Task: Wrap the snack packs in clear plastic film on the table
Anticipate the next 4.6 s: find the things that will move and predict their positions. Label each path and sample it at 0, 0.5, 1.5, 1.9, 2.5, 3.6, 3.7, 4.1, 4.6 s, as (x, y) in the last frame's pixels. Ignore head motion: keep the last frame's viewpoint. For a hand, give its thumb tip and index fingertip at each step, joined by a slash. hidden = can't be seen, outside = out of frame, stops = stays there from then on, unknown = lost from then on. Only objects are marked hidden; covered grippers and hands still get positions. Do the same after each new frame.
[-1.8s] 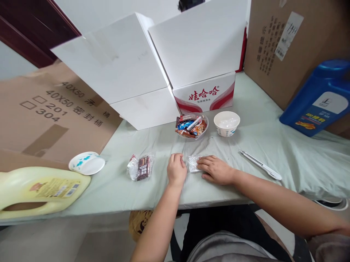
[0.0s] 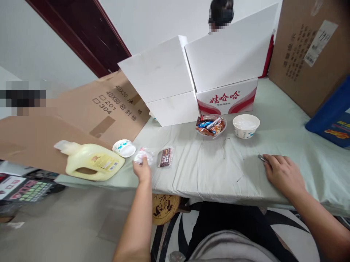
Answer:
red and white snack pack: (143, 155) (221, 172) (219, 172) (217, 169) (215, 163) (214, 163) (214, 163) (213, 162) (190, 147)
clear plastic film sheet: (143, 156) (221, 173) (220, 172) (218, 167) (215, 161) (212, 161) (213, 163) (215, 172) (212, 167)
left hand: (146, 154)/(142, 153) (215, 165)/(215, 160) (217, 172)/(217, 163) (213, 167)/(215, 163) (195, 161)/(194, 159) (190, 167)/(194, 168) (187, 175)/(192, 176) (202, 173)/(210, 171) (190, 151)/(189, 144)
right hand: (264, 162)/(262, 156) (264, 162)/(258, 156) (220, 178)/(216, 161) (231, 164)/(230, 157) (247, 157)/(241, 153) (231, 170)/(229, 170) (232, 187)/(232, 184) (223, 172)/(217, 170) (227, 164)/(223, 156)

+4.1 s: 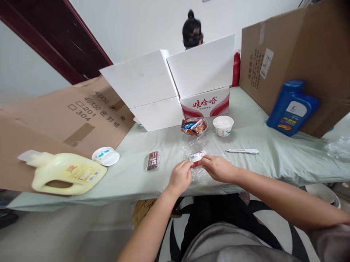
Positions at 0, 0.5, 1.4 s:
red and white snack pack: (197, 158) (177, 147) (195, 122)
left hand: (188, 168)/(195, 166) (177, 150)/(175, 144) (201, 153)/(203, 148)
right hand: (206, 164)/(201, 164) (210, 160)/(206, 153) (209, 160)/(207, 152)

